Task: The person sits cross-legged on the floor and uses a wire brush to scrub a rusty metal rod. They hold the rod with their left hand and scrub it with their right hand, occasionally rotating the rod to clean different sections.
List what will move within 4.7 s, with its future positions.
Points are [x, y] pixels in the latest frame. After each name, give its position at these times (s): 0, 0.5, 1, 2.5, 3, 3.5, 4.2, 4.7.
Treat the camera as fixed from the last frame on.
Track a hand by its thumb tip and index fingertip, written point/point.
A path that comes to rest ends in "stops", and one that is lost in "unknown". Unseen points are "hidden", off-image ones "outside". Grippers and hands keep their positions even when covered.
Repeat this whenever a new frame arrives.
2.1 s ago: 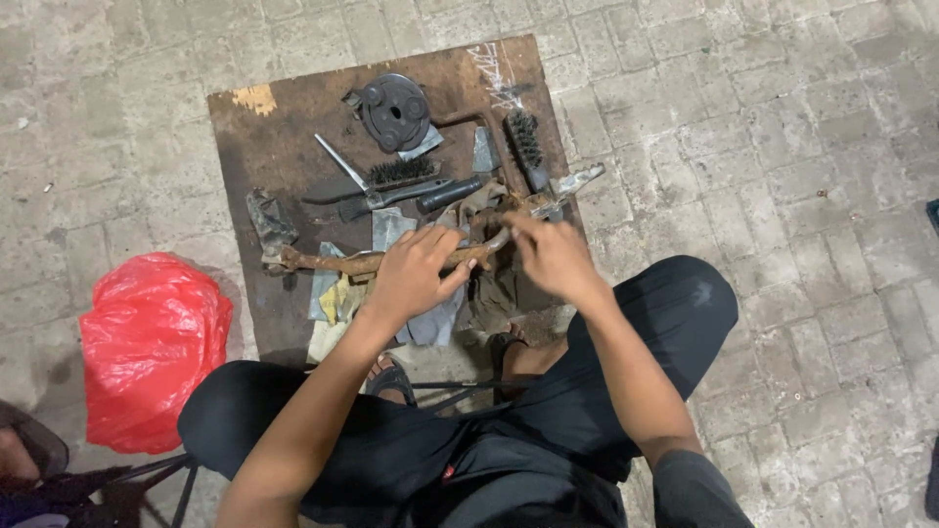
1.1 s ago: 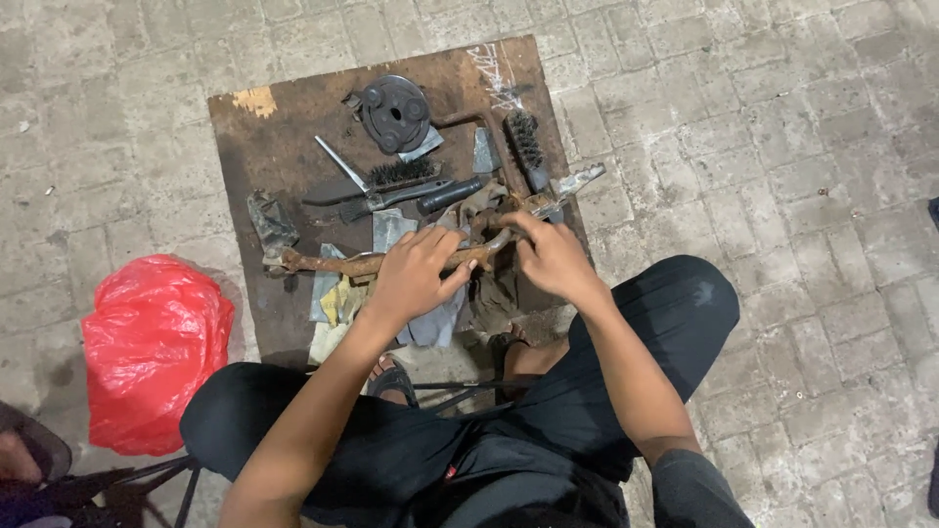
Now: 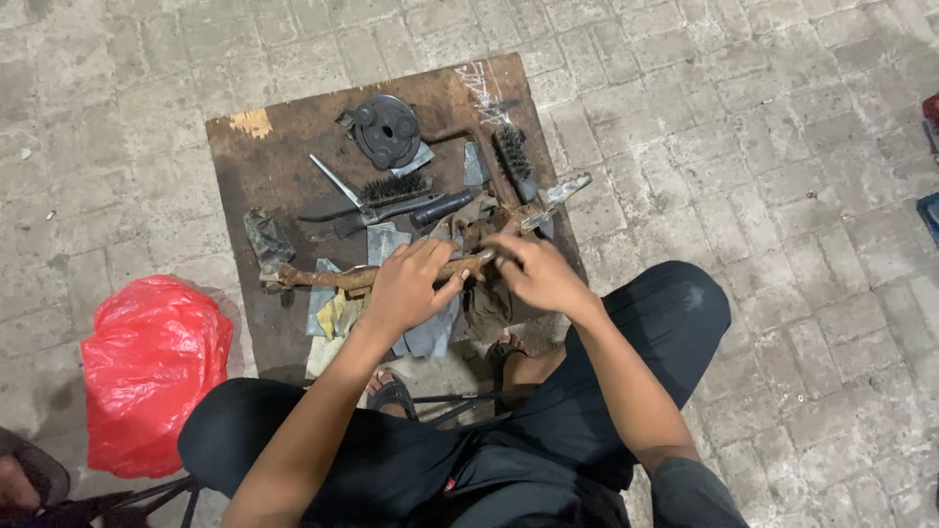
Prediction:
right hand: [504, 260]/[481, 244] [490, 257]/[483, 241] [504, 234]/[500, 227] [509, 240]/[497, 232] [506, 249]/[487, 241] [506, 251]/[491, 240] [496, 267]/[477, 242] [508, 268]/[488, 240]

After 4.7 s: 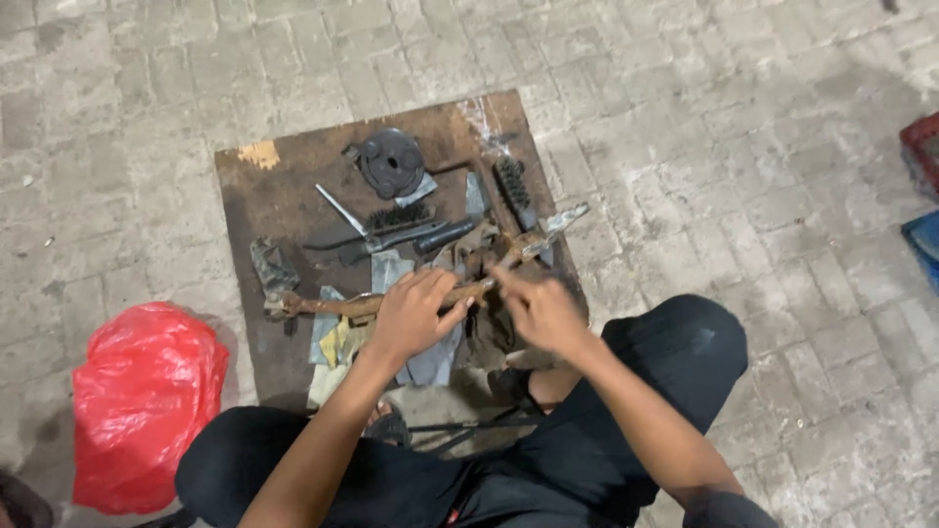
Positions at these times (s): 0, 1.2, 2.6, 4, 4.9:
right hand: [511, 299]/[491, 271] [522, 265]/[500, 253] [512, 264]/[501, 258] [507, 289]/[487, 277] [509, 298]/[485, 279]

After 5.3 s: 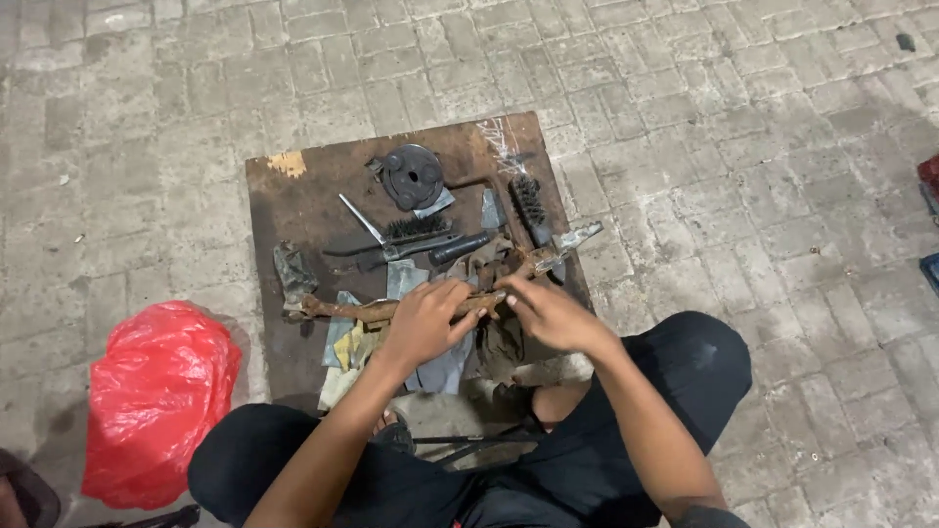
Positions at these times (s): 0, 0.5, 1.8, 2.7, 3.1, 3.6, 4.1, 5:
right hand: [519, 304]/[497, 292] [527, 288]/[509, 278] [517, 298]/[508, 272] [534, 286]/[513, 266] [524, 302]/[494, 285] [532, 284]/[508, 271] [522, 298]/[496, 283] [515, 301]/[492, 284]

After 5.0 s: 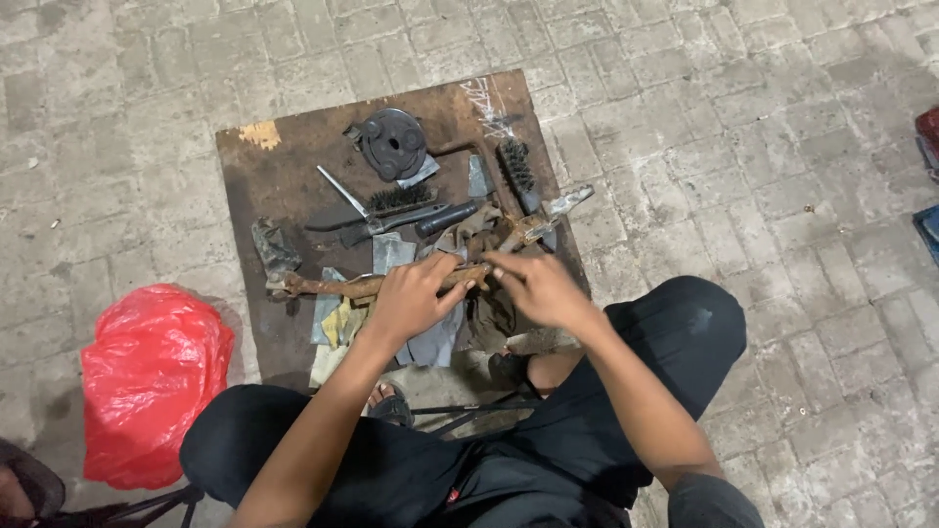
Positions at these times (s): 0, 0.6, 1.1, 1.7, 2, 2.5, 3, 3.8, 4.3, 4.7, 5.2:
dirty brown rag: [490, 307] [489, 306] [495, 303] [491, 304] [493, 304] [500, 301] [510, 306] [500, 297] stops
left hand: [463, 282]/[456, 267] [461, 283]/[458, 267] [462, 283]/[455, 266] [462, 281]/[454, 269] [463, 281]/[456, 266] [469, 282]/[467, 258] [492, 343]/[504, 322] [474, 348]/[471, 334] [475, 351]/[469, 342] [466, 350]/[469, 340] [462, 355]/[467, 341]
right hand: [505, 273]/[481, 256] [508, 267]/[487, 254] [523, 248]/[503, 235] [507, 261]/[490, 245] [510, 259]/[498, 240] [544, 250]/[517, 240] [537, 277]/[510, 274] [513, 343]/[500, 316] [509, 343]/[488, 314] [529, 349]/[511, 336] [517, 341]/[492, 315]

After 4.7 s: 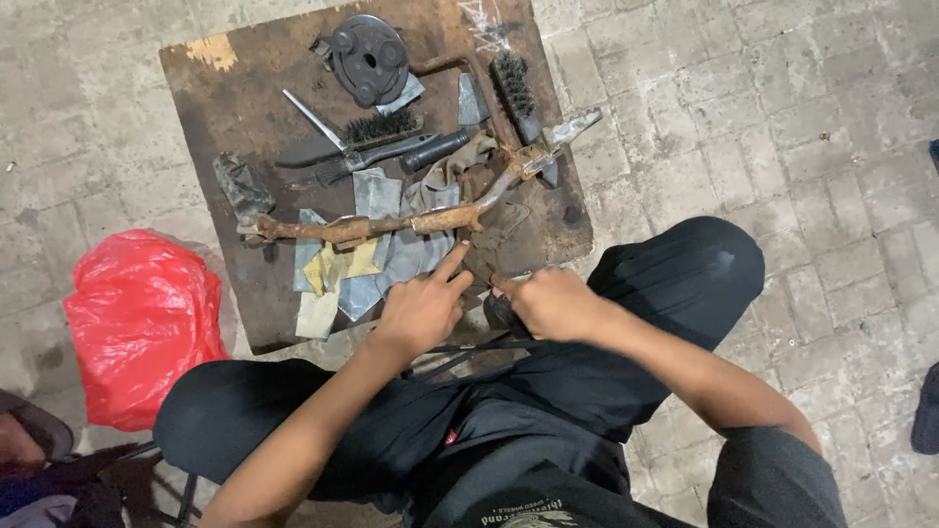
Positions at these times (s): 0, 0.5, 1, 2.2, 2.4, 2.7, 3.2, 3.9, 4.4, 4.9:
dirty brown rag: [489, 249] [489, 246] [506, 226] [481, 263] [484, 261] [481, 266] [477, 265] [468, 266] [476, 261] [481, 259]
left hand: [453, 300]/[456, 289] [449, 305]/[454, 290] [457, 289]/[459, 283] [451, 240]/[449, 211] [450, 239]/[448, 210] [450, 237]/[446, 210] [449, 235]/[447, 207] stops
right hand: [520, 299]/[501, 284] [507, 290]/[480, 263] [550, 219]/[529, 177] [507, 230]/[495, 220] [534, 208]/[507, 184] [527, 231]/[497, 198] [526, 236]/[499, 188] [494, 252]/[472, 210] [515, 229]/[488, 190] [529, 220]/[504, 177]

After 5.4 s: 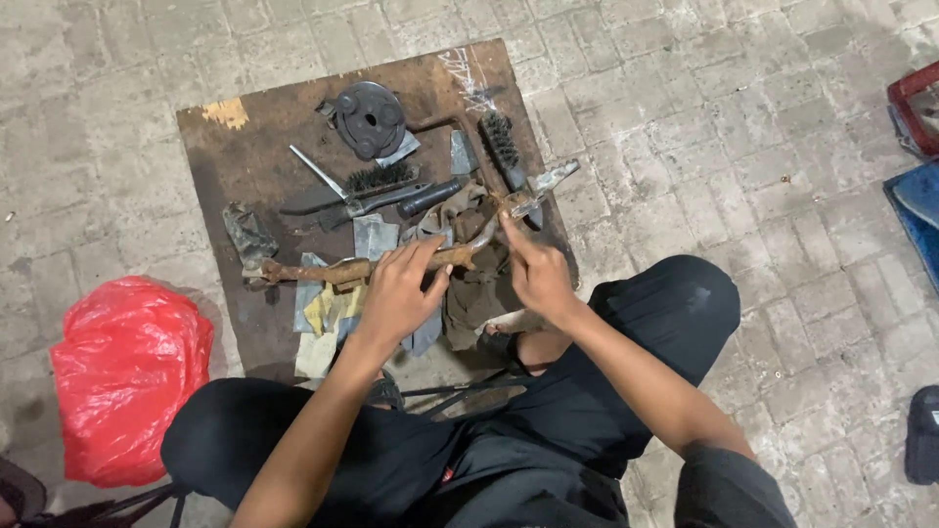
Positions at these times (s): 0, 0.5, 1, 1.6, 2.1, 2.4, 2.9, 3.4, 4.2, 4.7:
right hand: [517, 253]/[501, 213] [508, 265]/[486, 225] [495, 282]/[473, 244] [491, 278]/[472, 244] [507, 262]/[491, 220] [500, 268]/[482, 228] [514, 246]/[495, 214] [514, 224]/[496, 216] [512, 230]/[492, 214] [506, 245]/[478, 221]

